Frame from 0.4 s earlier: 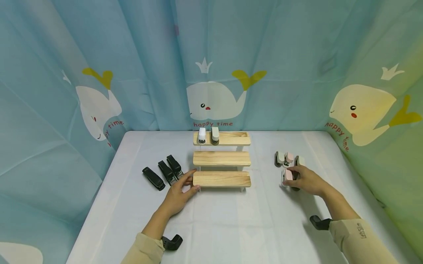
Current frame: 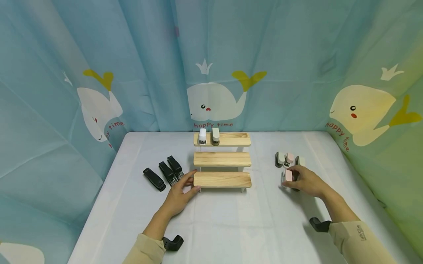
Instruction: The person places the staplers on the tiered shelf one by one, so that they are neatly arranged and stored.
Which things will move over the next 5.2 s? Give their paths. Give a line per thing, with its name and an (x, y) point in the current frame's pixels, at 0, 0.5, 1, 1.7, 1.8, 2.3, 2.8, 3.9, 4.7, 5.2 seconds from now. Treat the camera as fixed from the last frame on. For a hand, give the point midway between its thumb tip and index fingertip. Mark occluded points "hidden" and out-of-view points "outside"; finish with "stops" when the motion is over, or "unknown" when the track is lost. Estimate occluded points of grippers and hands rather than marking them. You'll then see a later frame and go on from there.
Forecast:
small pink stapler: (287, 177) (286, 177) (286, 175) (281, 169) (281, 168) (275, 163) (269, 156) (255, 143) (246, 137) (241, 134)
right hand: (293, 176) (293, 176) (293, 175) (287, 168) (286, 168) (280, 163) (275, 156) (262, 142) (252, 136) (247, 133)

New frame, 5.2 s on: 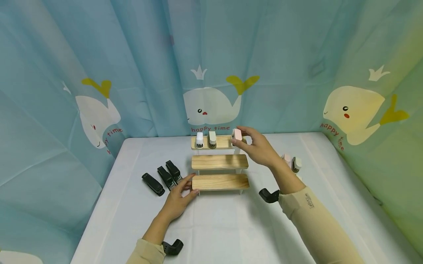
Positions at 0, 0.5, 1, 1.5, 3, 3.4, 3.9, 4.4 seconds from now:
small pink stapler: (237, 136) (230, 136) (226, 137) stops
right hand: (242, 135) (236, 135) (231, 135) (230, 134) (229, 134) (229, 134) (232, 135) (241, 137)

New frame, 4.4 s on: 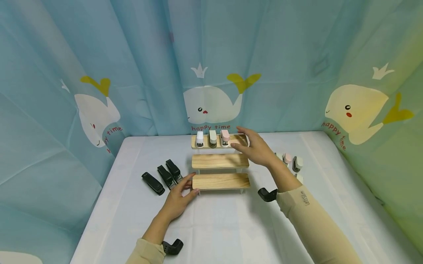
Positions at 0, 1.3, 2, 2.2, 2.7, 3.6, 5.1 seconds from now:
right hand: (242, 136) (267, 149) (280, 156) (283, 158) (290, 164) (299, 171) (302, 180)

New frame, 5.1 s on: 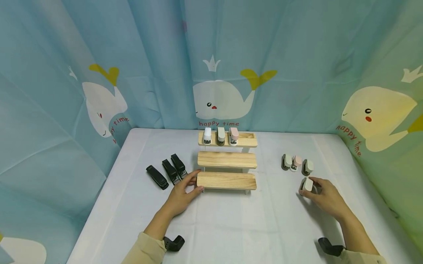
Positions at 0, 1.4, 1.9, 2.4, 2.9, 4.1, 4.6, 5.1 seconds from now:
small pale green stapler: (307, 186) (306, 187) (303, 184) (300, 181) (294, 177) (285, 170) (281, 166) (276, 159)
right hand: (312, 185) (312, 184) (309, 180) (307, 178) (301, 174) (292, 168) (288, 164) (282, 158)

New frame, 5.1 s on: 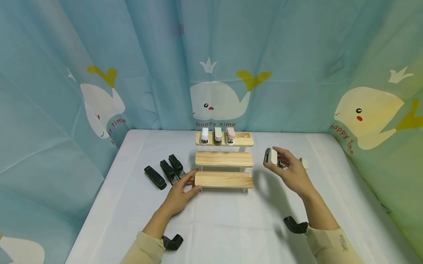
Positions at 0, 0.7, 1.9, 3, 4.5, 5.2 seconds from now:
small pale green stapler: (271, 157) (266, 147) (251, 136) (245, 135) stops
right hand: (278, 156) (273, 148) (258, 135) (251, 133) (250, 133) (255, 136)

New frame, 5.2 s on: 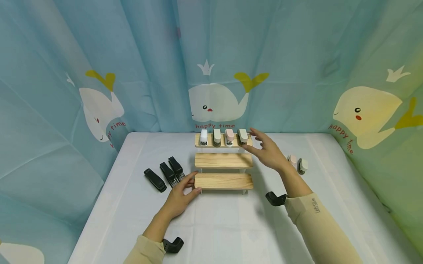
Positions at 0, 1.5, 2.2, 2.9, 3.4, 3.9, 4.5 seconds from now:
right hand: (254, 137) (288, 149) (288, 157) (288, 159) (287, 159) stops

